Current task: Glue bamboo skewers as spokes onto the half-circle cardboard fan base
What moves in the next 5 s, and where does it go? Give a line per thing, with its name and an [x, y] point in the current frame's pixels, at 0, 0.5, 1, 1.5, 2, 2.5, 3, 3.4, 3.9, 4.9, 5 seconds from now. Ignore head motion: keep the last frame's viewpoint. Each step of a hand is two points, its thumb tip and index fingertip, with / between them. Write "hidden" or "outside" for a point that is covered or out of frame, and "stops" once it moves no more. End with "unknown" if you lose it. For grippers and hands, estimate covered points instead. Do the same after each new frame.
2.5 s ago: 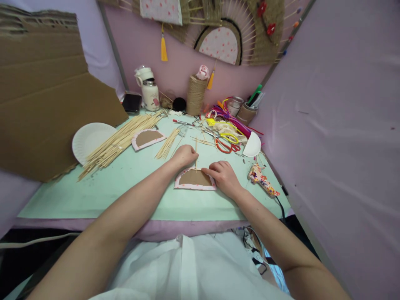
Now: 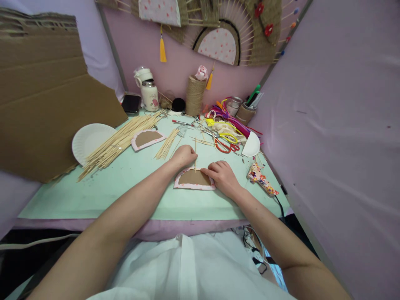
floral hot glue gun: [260, 178] [260, 178] [260, 178] [260, 178] [260, 178] [257, 174] [259, 177] [260, 176] [255, 172] [251, 172] [250, 173]
long bamboo skewer: hidden hidden hidden hidden hidden [175, 138] [174, 146] [176, 146] [182, 147] hidden hidden
short thin stick: [195, 169] [195, 168] [210, 168] [223, 156] [226, 159] stops
left hand: [195, 157]/[194, 157] [195, 157]/[194, 158] [195, 154]/[194, 156] [163, 137]/[162, 138] [172, 149]/[174, 149] [174, 139]/[176, 138] [182, 147]/[177, 147] [183, 148]/[178, 147] [187, 151]/[187, 152] [195, 151]/[190, 156] [194, 150]/[189, 155]
right hand: [208, 173]/[201, 170] [209, 171]/[202, 168] [219, 166]/[210, 162] [228, 161]/[226, 160] [228, 162]/[225, 162] [254, 171]/[256, 166] [254, 184]/[263, 173] [258, 182]/[263, 171] [253, 178]/[252, 169] [248, 177]/[252, 169] [248, 178]/[254, 170]

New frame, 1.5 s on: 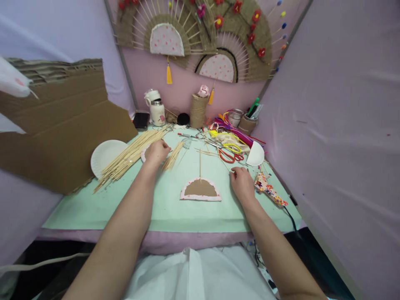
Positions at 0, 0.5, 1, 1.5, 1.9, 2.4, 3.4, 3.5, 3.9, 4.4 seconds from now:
floral hot glue gun: [267, 188] [267, 188] [263, 183] [265, 187] [266, 185] [260, 182] [256, 182] [255, 183] [258, 186] [258, 186]
long bamboo skewer: hidden hidden [181, 151] [180, 158] [182, 158] [188, 159] hidden hidden hidden [193, 165]
short thin stick: [226, 167] [229, 170] [229, 170] [229, 170] [229, 170] [229, 170] [229, 170] [229, 170] [228, 170] [206, 173]
left hand: [170, 149]/[169, 150] [178, 160]/[180, 160] [181, 151]/[182, 150] [187, 159]/[183, 159] [188, 159]/[184, 159] [192, 163]/[192, 163] [200, 161]/[195, 166] [199, 161]/[195, 166] [198, 162]/[195, 167] [198, 166]/[195, 169]
right hand: [233, 171]/[231, 170] [232, 172]/[230, 172] [260, 181]/[261, 176] [261, 194]/[270, 182] [265, 192]/[270, 181] [259, 188]/[258, 179] [254, 187]/[258, 179] [254, 188]/[260, 180] [235, 172]/[233, 169] [217, 174]/[213, 176]

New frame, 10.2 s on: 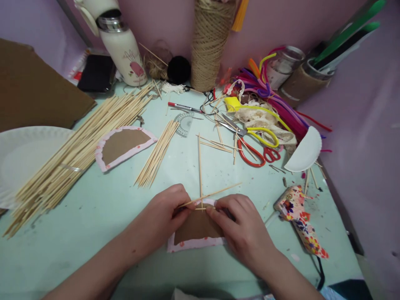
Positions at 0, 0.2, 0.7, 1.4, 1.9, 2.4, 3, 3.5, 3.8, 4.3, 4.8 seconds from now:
left hand: [188, 206]/[183, 217] [190, 205]/[184, 217] [191, 205]/[183, 217] [189, 206]/[182, 217] [192, 204]/[183, 217] [189, 206]/[183, 217] [188, 206]/[182, 216] [185, 207]/[187, 215] [187, 208]/[192, 212] [187, 214]/[191, 212] [187, 218]/[192, 213]

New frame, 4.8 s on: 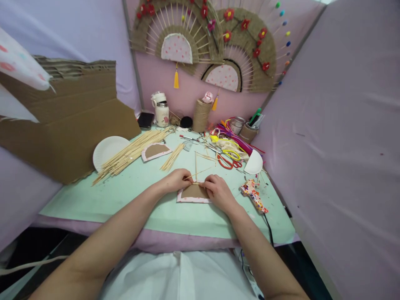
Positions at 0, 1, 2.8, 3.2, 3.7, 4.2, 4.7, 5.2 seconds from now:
floral hot glue gun: [254, 195] [254, 195] [220, 207] [197, 205] [192, 205] stops
long bamboo skewer: [200, 172] [200, 171] [138, 191] [143, 191] [134, 193] stops
short thin stick: [196, 183] [198, 183] [220, 177] stops
left hand: [189, 183]/[192, 185] [193, 182]/[194, 183] [154, 191]/[158, 196] [155, 195]/[157, 194] [149, 194]/[148, 194] stops
right hand: [207, 185]/[199, 186] [205, 183]/[205, 185] [217, 215]/[225, 231] [196, 213]/[203, 226] [192, 212]/[200, 228] stops

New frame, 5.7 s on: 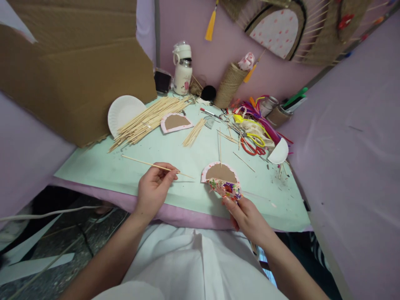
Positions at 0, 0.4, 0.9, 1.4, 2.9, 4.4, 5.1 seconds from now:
floral hot glue gun: [225, 189] [225, 189] [226, 190] [272, 177] [284, 189] stops
long bamboo skewer: [158, 167] [158, 166] [159, 167] [164, 165] [180, 183] [177, 178] [178, 178]
left hand: [176, 170]/[173, 170] [176, 170]/[173, 170] [176, 171]/[173, 170] [182, 169]/[176, 169] [194, 184]/[202, 181] [187, 178]/[187, 181] [190, 181]/[194, 180]
right hand: [224, 195]/[230, 213] [224, 197]/[232, 214] [225, 196]/[234, 215] [263, 185]/[263, 197] [212, 182]/[210, 181] [220, 183]/[216, 184] [220, 183]/[216, 184]

